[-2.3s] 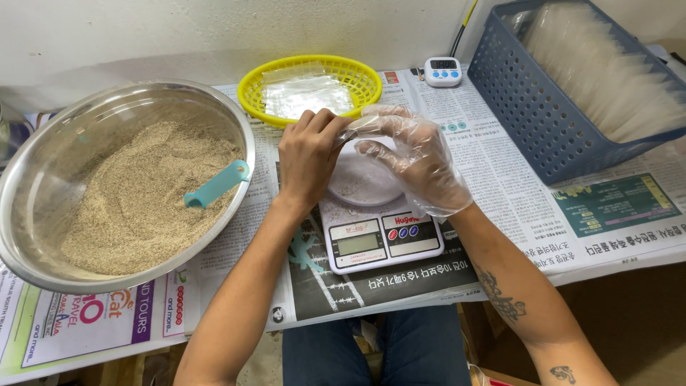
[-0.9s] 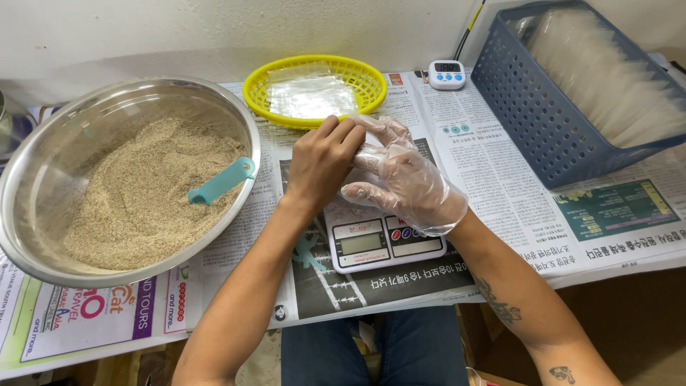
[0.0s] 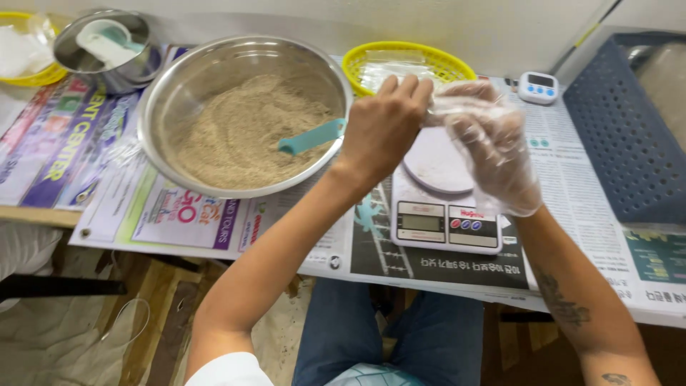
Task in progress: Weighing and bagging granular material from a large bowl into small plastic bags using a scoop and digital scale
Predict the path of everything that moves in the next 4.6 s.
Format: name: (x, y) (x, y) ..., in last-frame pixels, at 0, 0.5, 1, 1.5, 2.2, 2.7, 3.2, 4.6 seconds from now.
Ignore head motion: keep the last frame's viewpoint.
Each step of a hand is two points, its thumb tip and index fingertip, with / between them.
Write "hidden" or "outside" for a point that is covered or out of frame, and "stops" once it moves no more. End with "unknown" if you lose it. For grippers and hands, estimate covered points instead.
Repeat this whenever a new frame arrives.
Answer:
teal plastic measuring scoop: (312, 137) (311, 137) (294, 80) (266, 113) (274, 104) (285, 111) (283, 84) (297, 73)
small clear plastic bag: (437, 105) (232, 59) (212, 70) (200, 71) (221, 77) (225, 80) (234, 94) (233, 87)
left hand: (415, 105)/(422, 98) (243, 72)/(218, 73) (220, 82)/(204, 86) (211, 77)/(193, 84) (231, 90)/(215, 92) (235, 95)/(219, 95) (237, 105)/(223, 103) (230, 105)/(219, 83)
right hand: (441, 122)/(426, 125) (317, 140)/(305, 119) (298, 65)/(301, 82) (251, 99)/(263, 112) (268, 83)/(287, 101) (277, 90)/(271, 93) (301, 39)/(292, 45) (307, 56)/(291, 60)

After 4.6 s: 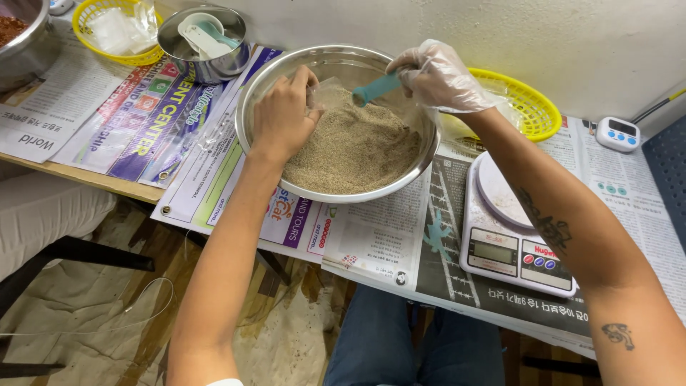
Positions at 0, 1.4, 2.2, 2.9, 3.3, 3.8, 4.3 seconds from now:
teal plastic measuring scoop: (378, 88) (345, 63) (345, 62) (390, 83) (401, 43) (352, 45) (371, 28)
small clear plastic bag: (325, 94) (314, 94) (316, 92) (291, 72) (318, 81) (323, 90) (324, 84)
left hand: (318, 111)/(314, 89) (303, 70)/(331, 96) (296, 69)/(333, 99) (277, 58)/(314, 60) (275, 49)/(345, 83) (285, 56)/(345, 96) (287, 58)/(345, 95)
right hand: (405, 75)/(387, 77) (395, 48)/(362, 38) (382, 42)/(356, 39) (428, 71)/(410, 71) (448, 37)/(430, 34) (390, 21)/(373, 20) (426, 23)/(402, 17)

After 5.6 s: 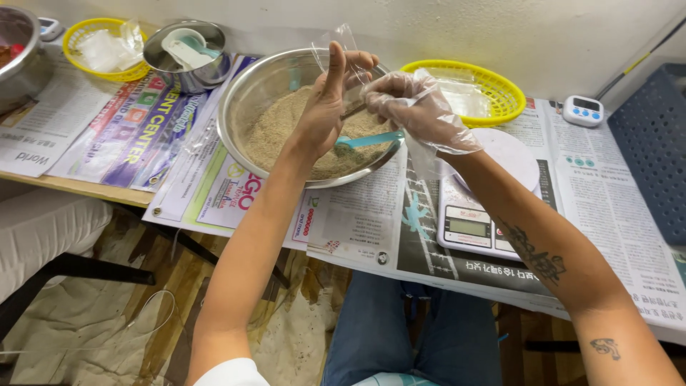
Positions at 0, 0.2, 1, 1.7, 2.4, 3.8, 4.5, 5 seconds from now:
small clear plastic bag: (345, 75) (390, 82) (500, 122) (511, 121) (509, 120) (501, 139) (505, 149) (501, 156)
left hand: (333, 52)/(374, 69) (413, 81)/(412, 68) (507, 120)/(502, 110) (504, 111)/(505, 110) (501, 129)/(496, 118) (502, 132)/(498, 135) (509, 130)/(495, 140) (500, 142)/(489, 153)
right hand: (372, 100)/(367, 99) (395, 100)/(392, 94) (561, 106)/(546, 114) (535, 120)/(534, 116) (516, 123)/(521, 125) (509, 139)/(512, 130) (513, 148)/(527, 115) (518, 138)/(524, 114)

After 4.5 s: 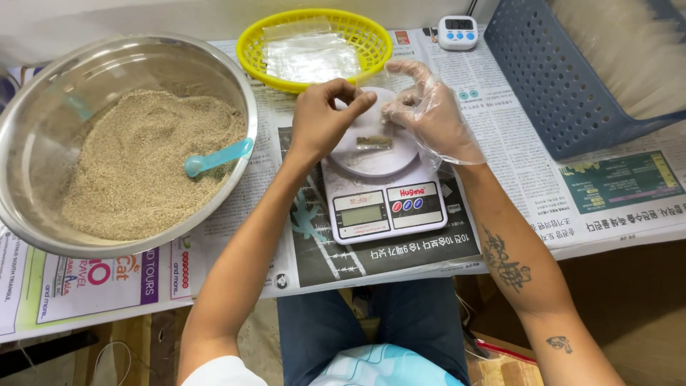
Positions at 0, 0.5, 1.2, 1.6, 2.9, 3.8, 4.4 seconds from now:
small clear plastic bag: (374, 116) (373, 125) (374, 133) (370, 122) stops
left hand: (370, 94)/(362, 108) (368, 108)/(363, 122) (372, 107)/(361, 127) (373, 110)/(366, 125) (360, 100)/(348, 128) (360, 110)/(353, 99) (365, 109)/(359, 105)
right hand: (381, 114)/(386, 70) (380, 103)/(378, 72) (394, 97)/(388, 88) (387, 92)/(384, 77) (397, 90)/(396, 92) (406, 92)/(399, 76) (396, 96)/(393, 86)

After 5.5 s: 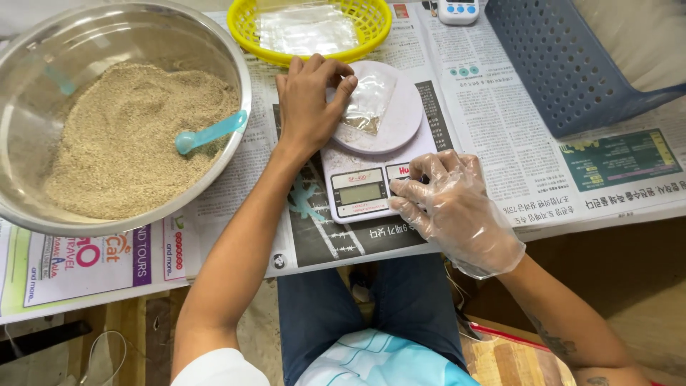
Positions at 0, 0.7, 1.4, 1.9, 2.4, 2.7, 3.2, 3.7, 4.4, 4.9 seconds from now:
small clear plastic bag: (367, 104) (367, 104) (367, 104) (367, 104) (363, 117) (367, 111) (363, 104) (370, 93) (375, 85) (364, 77)
left hand: (355, 79)/(351, 79) (354, 78)/(349, 78) (362, 86)/(352, 74) (360, 87)/(350, 75) (361, 93)/(347, 76) (361, 90)/(349, 76) (351, 74)/(347, 77) (359, 86)/(355, 68) (355, 80)/(352, 63) (350, 75)/(345, 55)
right hand: (394, 201)/(394, 186) (375, 53)/(372, 39) (373, 78)/(378, 60) (375, 83)/(376, 70) (365, 99)/(372, 68) (376, 81)/(381, 48) (379, 74)/(389, 36) (390, 60)/(398, 33) (397, 61)/(404, 37) (408, 47)/(430, 14)

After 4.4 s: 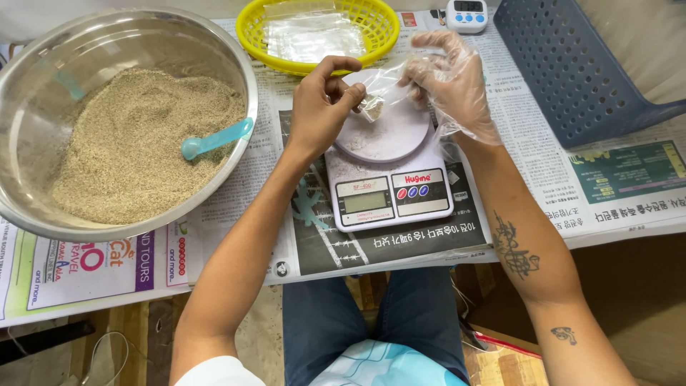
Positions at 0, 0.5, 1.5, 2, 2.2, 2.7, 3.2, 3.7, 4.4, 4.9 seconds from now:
small clear plastic bag: (384, 92) (372, 85) (544, 42) outside outside (562, 13) (564, 6) hidden hidden hidden
left hand: (363, 87)/(361, 69) (358, 81)/(354, 62) (518, 46)/(506, 34) outside outside outside outside outside outside (317, 65)/(325, 37)
right hand: (406, 68)/(414, 45) (417, 55)/(440, 21) (532, 47)/(542, 23) outside outside (548, 24)/(540, 13) (552, 19)/(545, 13) outside (453, 7)/outside (397, 50)/(389, 39)

